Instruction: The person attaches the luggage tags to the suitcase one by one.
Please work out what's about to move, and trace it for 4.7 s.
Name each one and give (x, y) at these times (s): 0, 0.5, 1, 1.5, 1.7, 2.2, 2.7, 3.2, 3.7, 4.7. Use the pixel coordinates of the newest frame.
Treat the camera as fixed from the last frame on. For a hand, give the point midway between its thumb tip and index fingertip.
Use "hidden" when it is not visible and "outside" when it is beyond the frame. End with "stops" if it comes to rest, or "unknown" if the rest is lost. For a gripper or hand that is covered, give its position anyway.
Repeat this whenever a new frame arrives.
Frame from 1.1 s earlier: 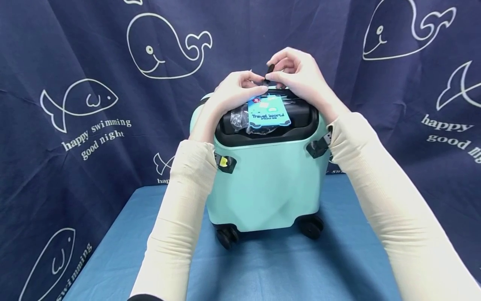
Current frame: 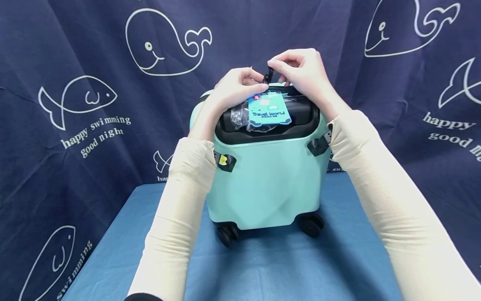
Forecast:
right hand: (275, 63) (274, 63) (273, 68) (275, 70) stops

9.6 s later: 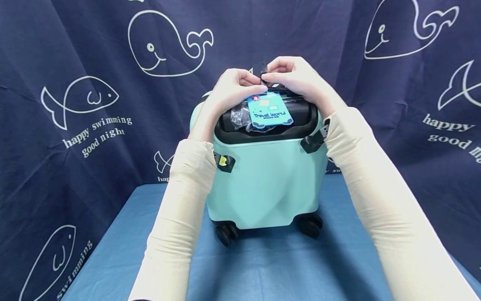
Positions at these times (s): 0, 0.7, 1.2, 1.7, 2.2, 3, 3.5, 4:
left hand: (268, 86) (267, 86) (265, 107) (257, 111) (256, 116) (253, 114) stops
right hand: (269, 76) (270, 76) (269, 74) (268, 75) (267, 81) (273, 65) (277, 54) (275, 60)

